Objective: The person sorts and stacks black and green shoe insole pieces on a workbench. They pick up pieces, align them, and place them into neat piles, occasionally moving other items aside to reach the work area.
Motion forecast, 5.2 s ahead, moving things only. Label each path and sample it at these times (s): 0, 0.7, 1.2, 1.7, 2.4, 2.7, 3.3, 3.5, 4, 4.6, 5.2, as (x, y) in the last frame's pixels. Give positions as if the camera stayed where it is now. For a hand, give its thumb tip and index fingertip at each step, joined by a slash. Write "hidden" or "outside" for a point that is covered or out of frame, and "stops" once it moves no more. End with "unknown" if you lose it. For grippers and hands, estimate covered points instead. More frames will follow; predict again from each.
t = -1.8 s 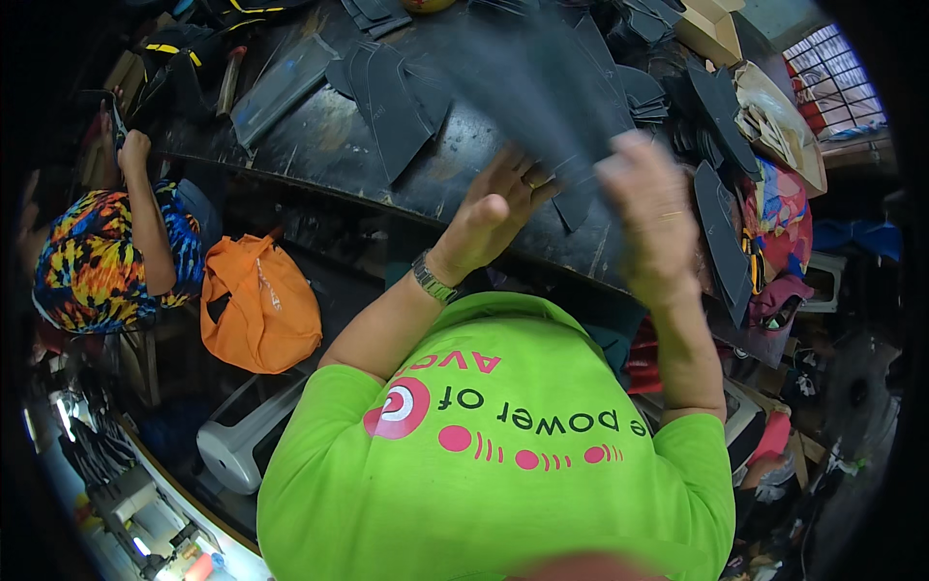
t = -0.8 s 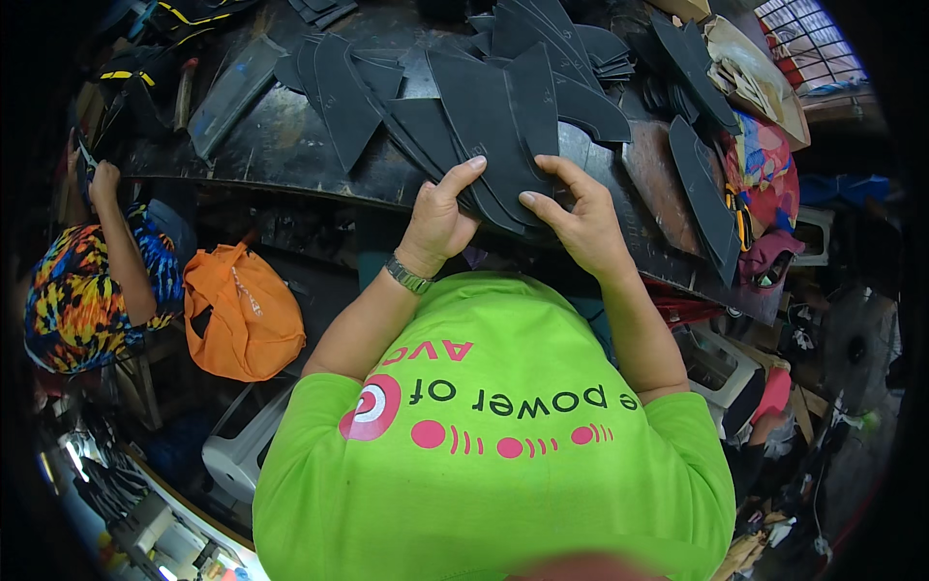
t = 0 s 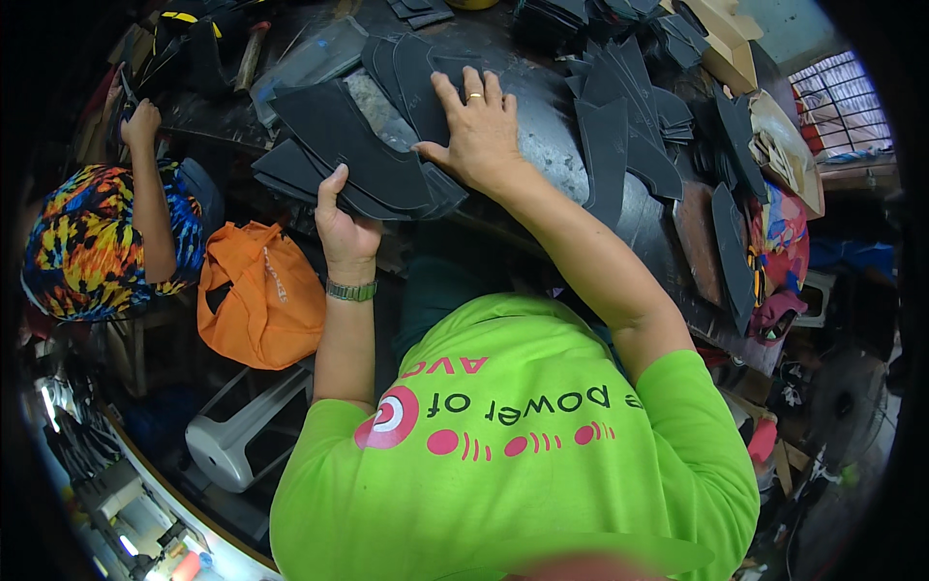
fanned stack of black insole pieces: (348, 153) (394, 135) (381, 141) (387, 142) (417, 152) (410, 174) (367, 178) (371, 175) (398, 188) (370, 193) (384, 199)
pile of curved black insole pieces: (414, 80) (425, 30) (438, 51) (425, 51) (408, 44) stops
black insole piece with green side: hidden hidden hidden hidden hidden (462, 155) (483, 200) stops
curved black insole piece: hidden hidden hidden hidden hidden hidden (404, 116) (394, 111) (339, 105) stops
curved black insole piece: hidden hidden hidden hidden hidden hidden hidden hidden (405, 120) (356, 113) (356, 113)
left hand: (336, 168)/(351, 144) (391, 143)/(392, 125) (382, 148)/(383, 131) (396, 167)/(392, 142) (430, 177)/(430, 157) (429, 188)/(434, 166) (368, 191)/(382, 155) (376, 188)/(390, 156) (411, 181)/(416, 153) (362, 194)/(366, 163) (359, 201)/(379, 154)
right hand: (420, 141)/(441, 74) (460, 80)/(464, 50) (470, 104)/(490, 72) (478, 97)/(485, 57) (496, 193)/(506, 178) (539, 170)/(533, 165) (449, 123)/(441, 113) (439, 121)/(436, 104) (456, 114)/(455, 116) (406, 106)/(408, 78) (479, 100)/(474, 95)

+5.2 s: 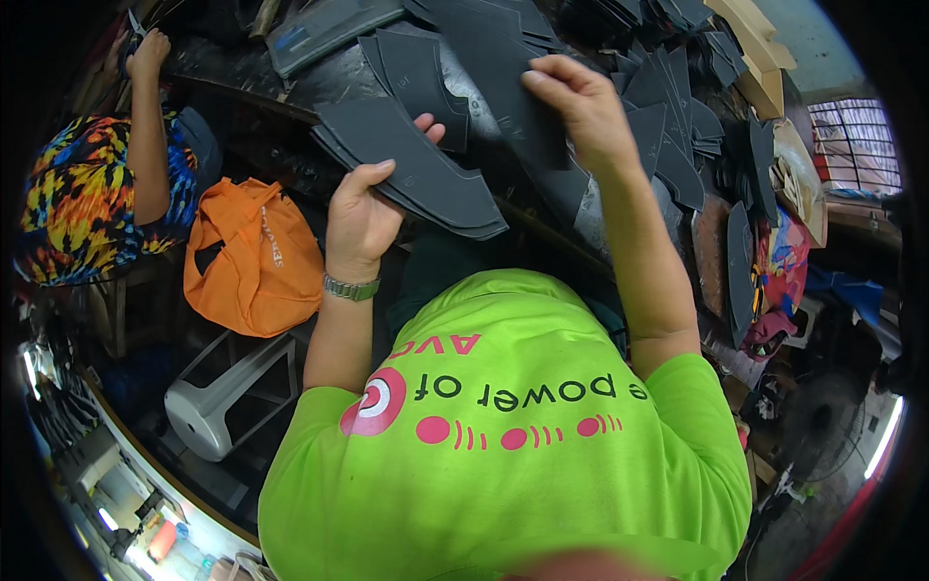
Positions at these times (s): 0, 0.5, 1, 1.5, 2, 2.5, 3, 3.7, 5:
fanned stack of black insole pieces: (409, 167) (437, 165) (467, 168) (452, 167) (463, 156) (431, 187) (430, 183) (413, 154) (433, 174)
curved black insole piece: (501, 73) (518, 144) (520, 176) stops
curved black insole piece: (523, 54) (523, 54) (518, 58) (546, 51) (559, 149) (559, 149) (559, 149) hidden hidden
curved black insole piece: hidden hidden hidden hidden hidden (500, 95) (517, 61) (510, 76) (510, 76)
black and green insole pieces: hidden hidden hidden hidden hidden hidden hidden (471, 154) (552, 154)
left hand: (384, 167)/(408, 119) (422, 159)/(441, 122) (449, 165)/(467, 145) (426, 164)/(446, 146) (429, 150)/(452, 129) (395, 157)/(429, 136) (394, 167)/(425, 132) (411, 135)/(426, 113) (361, 137)/(413, 114)
right hand: (525, 79)/(519, 73) (534, 186)/(542, 138) (546, 100)/(568, 76) (583, 59)/(592, 59) (597, 157)/(607, 144) (517, 92)/(516, 89) (552, 58)/(543, 45) (481, 129)/(479, 128) (592, 145)/(590, 111)

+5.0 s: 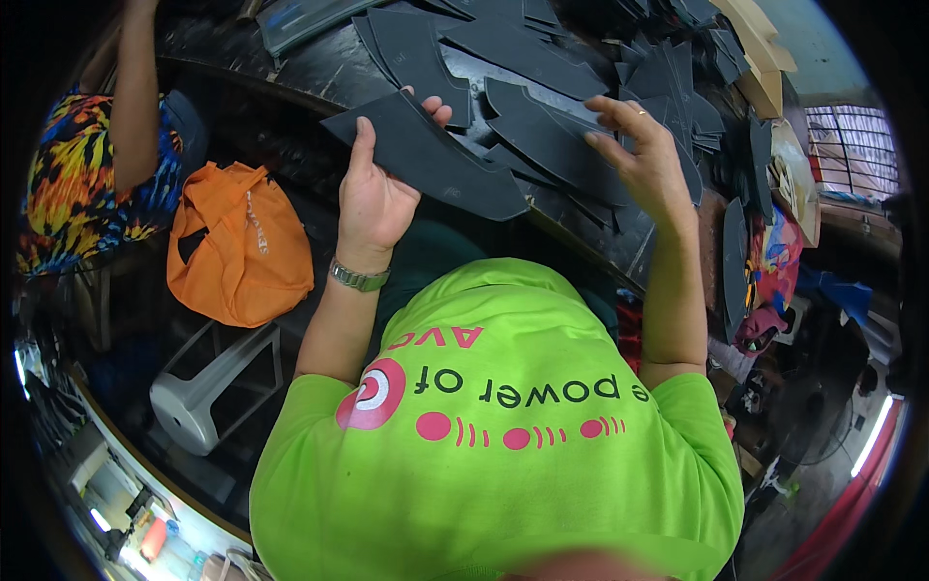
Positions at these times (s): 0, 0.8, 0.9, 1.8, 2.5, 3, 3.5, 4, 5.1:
fanned stack of black insole pieces: (428, 157) (543, 31) (535, 38) (519, 60) hidden hidden hidden hidden hidden
pile of curved black insole pieces: (486, 9) (486, 9) (486, 9) (485, 5) outside outside (449, 59) (391, 97) (374, 146)
left hand: (355, 116)/(410, 94) (413, 126)/(425, 96) (416, 127)/(427, 97) (468, 28)/(471, 4) (493, 57)/(494, 34) (494, 56)/(494, 38) (415, 38)/(485, 30) (367, 111)/(431, 78) (366, 145)/(375, 117)
right hand: (594, 133)/(594, 99) (605, 69)/(598, 58) (602, 64)/(596, 53) (484, 25)/outside (486, 28)/outside outside (478, 87)/(490, 41) (439, 193)/(467, 105) (409, 131)/(420, 116)

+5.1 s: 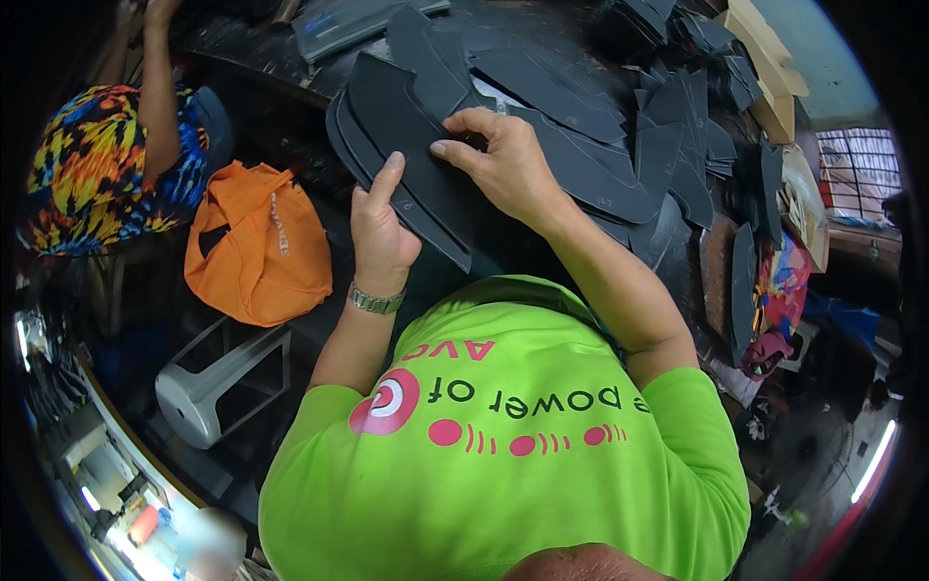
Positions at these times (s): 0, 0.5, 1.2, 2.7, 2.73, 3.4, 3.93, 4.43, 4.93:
pile of curved black insole pieces: (404, 160) (444, 183) (461, 175) (444, 74) stops
black and green insole pieces: (592, 174) (592, 174) (592, 174) (592, 174) (592, 174) (586, 175) (641, 218) (640, 216) (633, 201)
pointed black insole piece: (658, 157) (658, 157) (658, 157) (658, 157) (658, 157) (658, 157) (658, 157) (669, 169) (725, 186)
left hand: (395, 158)/(404, 132) (398, 158)/(442, 126) (422, 151)/(446, 136) (409, 151)/(413, 120) (407, 152)/(411, 122) (523, 209)/(528, 165) (539, 203)/(546, 176) (542, 204)/(551, 180) (545, 204)/(555, 172)
right hand: (436, 147)/(447, 133) (582, 75)/(570, 65) (487, 163)/(485, 152) (489, 62)/(486, 42) (496, 68)/(495, 46) (593, 225)/(603, 174) (635, 221)/(657, 194) (671, 187)/(685, 161) (602, 256)/(623, 207)

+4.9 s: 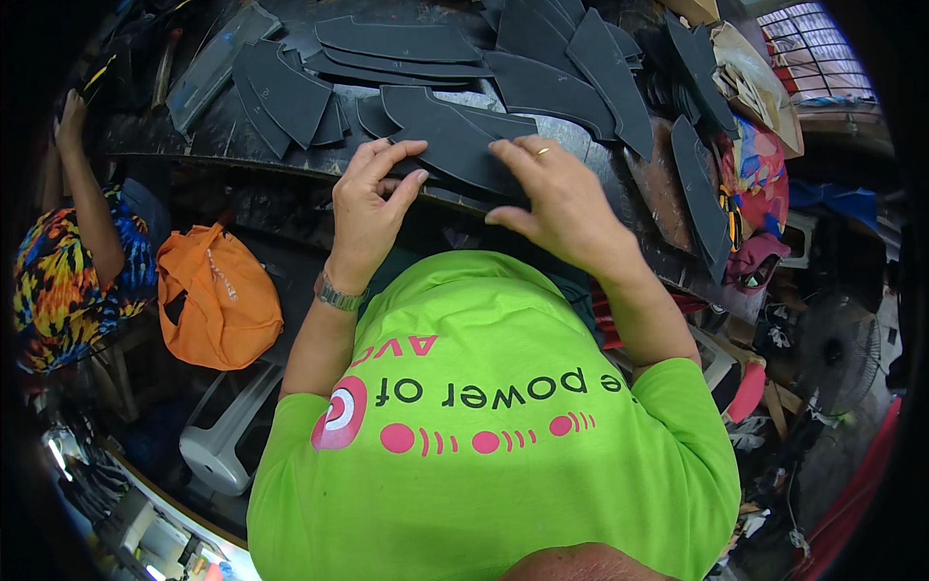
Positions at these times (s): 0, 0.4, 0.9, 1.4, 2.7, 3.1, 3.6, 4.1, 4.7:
black insole piece with green side: hidden hidden hidden hidden (483, 164) (612, 161) (426, 132) (461, 135) hidden
black and green insole pieces: (453, 138) (461, 143) (521, 120) (584, 166) (360, 198) (371, 209) (370, 215) (362, 197) (444, 132)
left hand: (422, 173)/(418, 137) (418, 157)/(403, 104) (394, 95)/(388, 65) (382, 77)/(391, 58) (338, 155)/(353, 113) (340, 157)/(361, 127) (344, 164)/(360, 136) (350, 161)/(345, 122) (441, 120)/(400, 60)
right hand: (504, 205)/(507, 145) (524, 201)/(511, 156) (586, 152)/(581, 124) (683, 151)/(689, 67) (513, 195)/(508, 142) (615, 112)/(604, 81) (447, 138)/(450, 87) (457, 180)/(464, 112) (508, 178)/(503, 134)

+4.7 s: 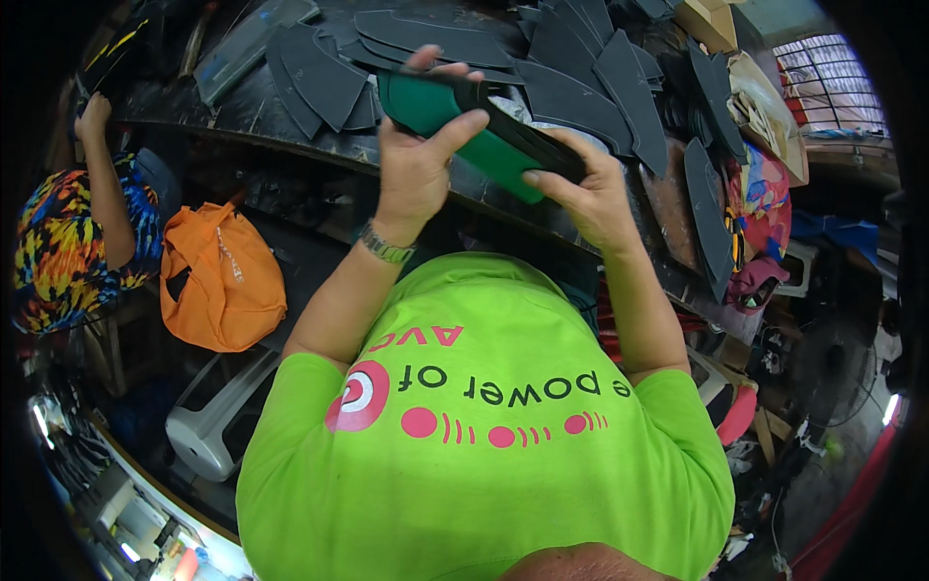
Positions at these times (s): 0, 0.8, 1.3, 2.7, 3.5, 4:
black and green insole pieces: (476, 131) (516, 173) (484, 81) (423, 5) stops
small stack of black insole pieces: (436, 39) (436, 39) (436, 39) (408, 45) (403, 40) (379, 34)
left hand: (475, 119)/(440, 58) (456, 175)/(474, 138) (407, 130)/(363, 69) (348, 45)/(334, 17) (409, 77)/(411, 66) (399, 110)/(413, 75)
right hand: (530, 182)/(529, 140) (557, 192)/(559, 160) (554, 114)/(550, 77) (433, 74)/(421, 40) (436, 66)/(428, 42) (412, 89)/(399, 43)

